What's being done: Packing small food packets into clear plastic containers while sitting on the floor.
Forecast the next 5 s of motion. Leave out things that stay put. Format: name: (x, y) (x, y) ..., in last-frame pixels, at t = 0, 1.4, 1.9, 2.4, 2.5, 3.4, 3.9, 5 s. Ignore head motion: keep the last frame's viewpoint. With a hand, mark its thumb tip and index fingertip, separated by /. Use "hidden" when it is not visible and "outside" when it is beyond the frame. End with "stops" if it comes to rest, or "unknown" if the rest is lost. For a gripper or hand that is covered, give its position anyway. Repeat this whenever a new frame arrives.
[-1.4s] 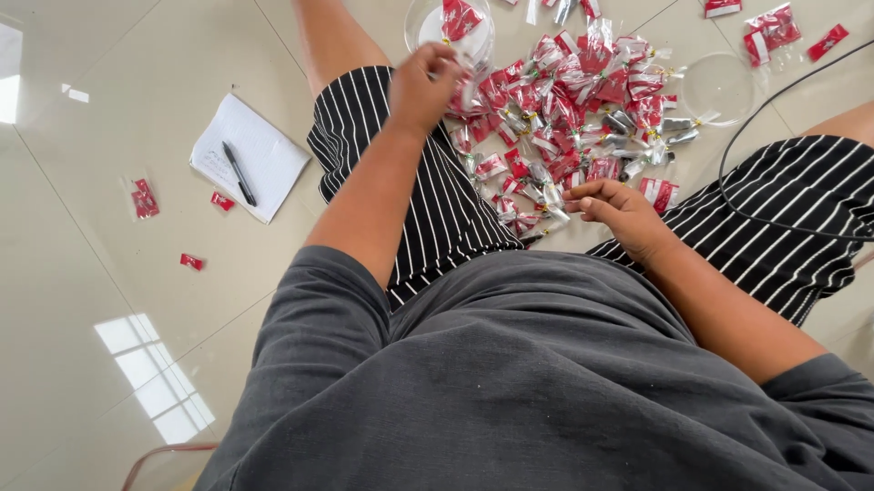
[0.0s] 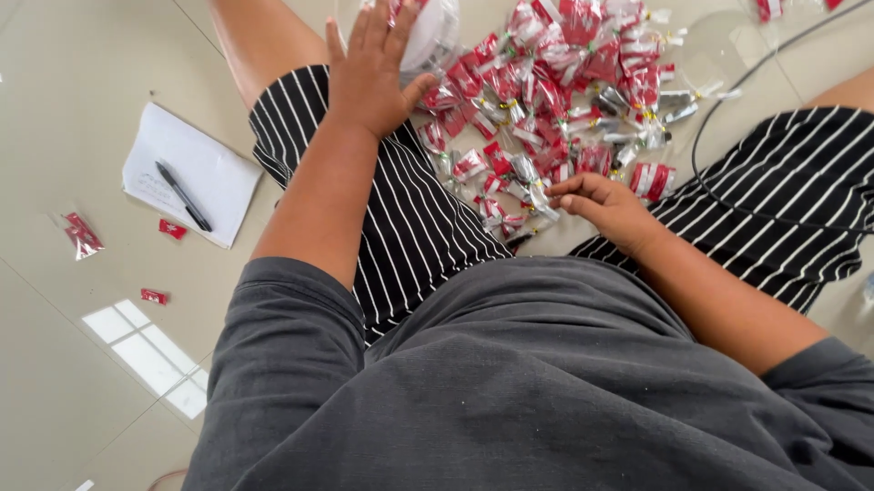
red and white food packet in clear wrap: (403, 11) hidden hidden (427, 58) stops
red and white food packet with gold twist tie: hidden hidden hidden (509, 139) (511, 150) (532, 217) stops
left hand: (431, 74)/(411, 6) (449, 67)/(435, 14) (450, 119)/(496, 81) (494, 129)/(499, 112) (508, 139)/(510, 131) (526, 229)/(525, 214) (530, 225)/(528, 209) outside
right hand: (566, 204)/(552, 193) (571, 195)/(560, 186) (566, 198)/(559, 191) (564, 200)/(555, 193) (564, 200)/(555, 192) (534, 213)/(535, 209) (538, 211)/(537, 207) (549, 209)/(547, 211)

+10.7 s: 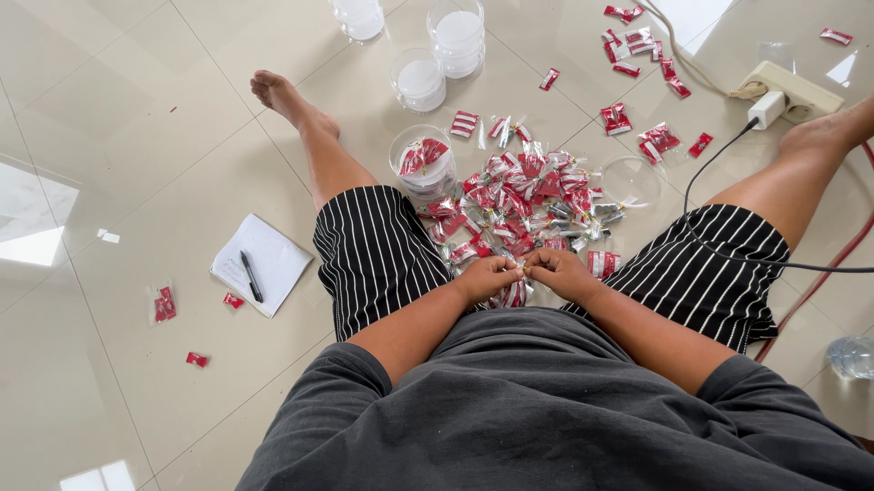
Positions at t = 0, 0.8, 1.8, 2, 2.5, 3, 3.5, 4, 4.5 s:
left hand: (520, 274)/(517, 273) (528, 282)/(527, 278) (529, 284)/(530, 269) (527, 283)/(530, 269) (528, 280)/(531, 274) (542, 276)/(542, 275) (531, 274)/(528, 275) (531, 287)/(529, 275) (532, 291)/(531, 280)

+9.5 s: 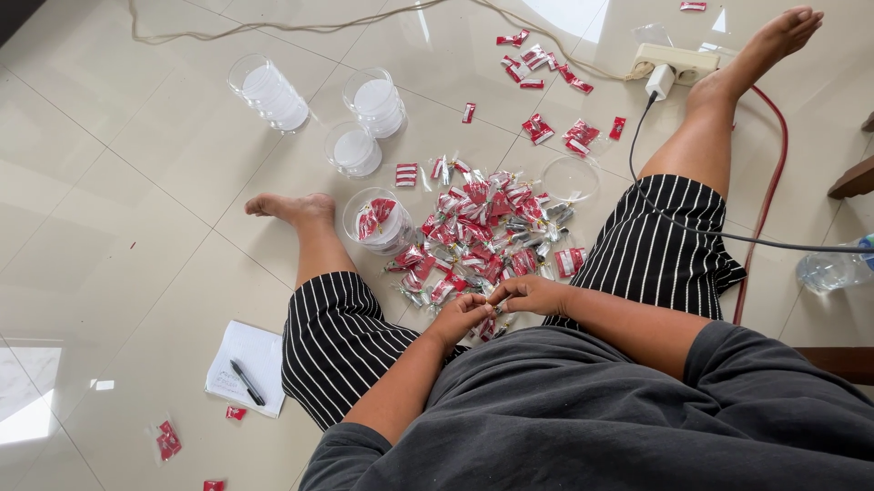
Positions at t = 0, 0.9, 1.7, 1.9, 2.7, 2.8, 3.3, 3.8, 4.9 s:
red and white food packet with gold twist tie: (486, 323) (487, 317) (483, 312) (490, 310) (499, 315) stops
left hand: (492, 308)/(488, 303) (485, 304)/(482, 293) (487, 297)/(483, 288) (492, 298)/(488, 286) (506, 306)/(501, 294) stops
right hand: (507, 309)/(491, 301) (505, 309)/(488, 293) (505, 305)/(485, 281) (507, 288)/(495, 274) (508, 294)/(510, 293) (506, 302)/(507, 300) (503, 296)/(503, 276) (513, 290)/(512, 288) (512, 300)/(513, 303)

